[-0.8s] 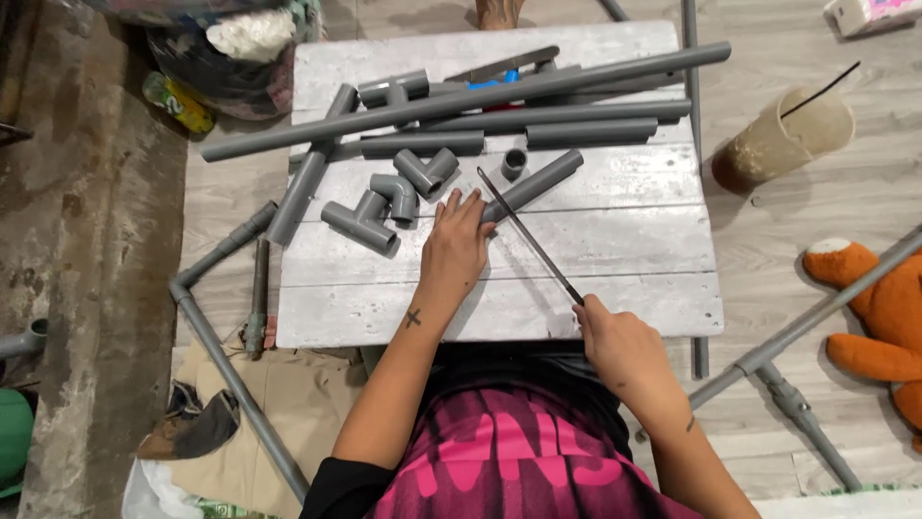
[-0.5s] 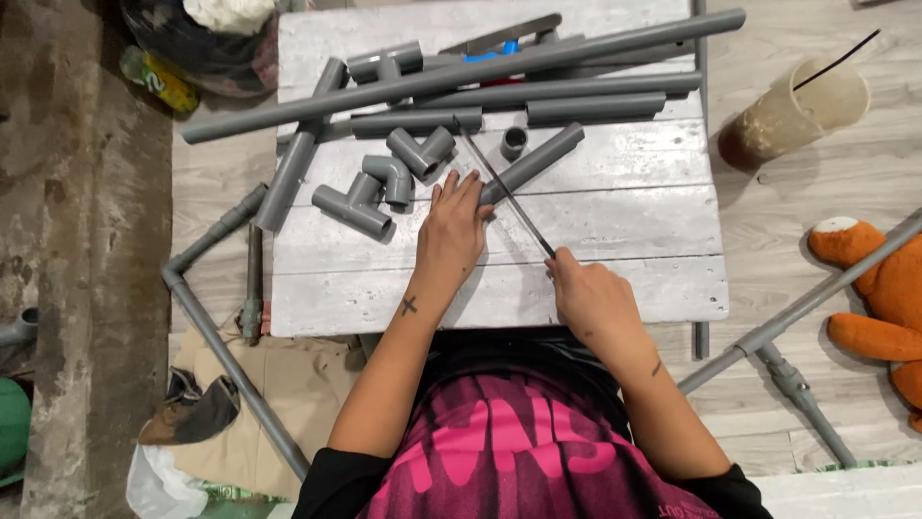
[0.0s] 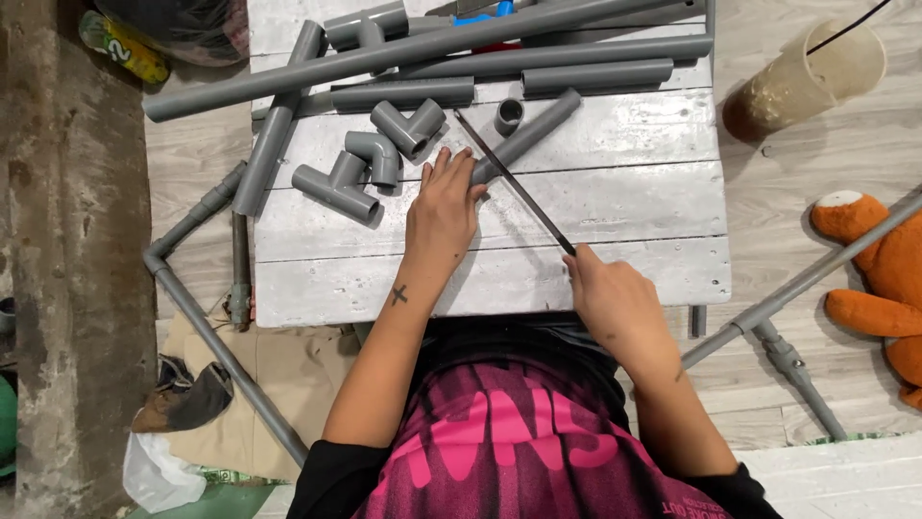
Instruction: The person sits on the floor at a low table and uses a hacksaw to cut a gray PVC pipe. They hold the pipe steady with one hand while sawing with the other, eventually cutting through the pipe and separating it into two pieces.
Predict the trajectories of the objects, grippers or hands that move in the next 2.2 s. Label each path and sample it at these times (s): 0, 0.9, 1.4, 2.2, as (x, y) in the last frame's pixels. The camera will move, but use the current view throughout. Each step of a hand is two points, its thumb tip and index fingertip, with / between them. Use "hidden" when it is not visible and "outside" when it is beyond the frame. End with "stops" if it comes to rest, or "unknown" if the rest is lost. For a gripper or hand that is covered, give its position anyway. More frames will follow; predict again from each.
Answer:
right hand: (568, 259)/(585, 280) (561, 266)/(577, 288) (561, 279)/(580, 296) (546, 266)/(564, 284)

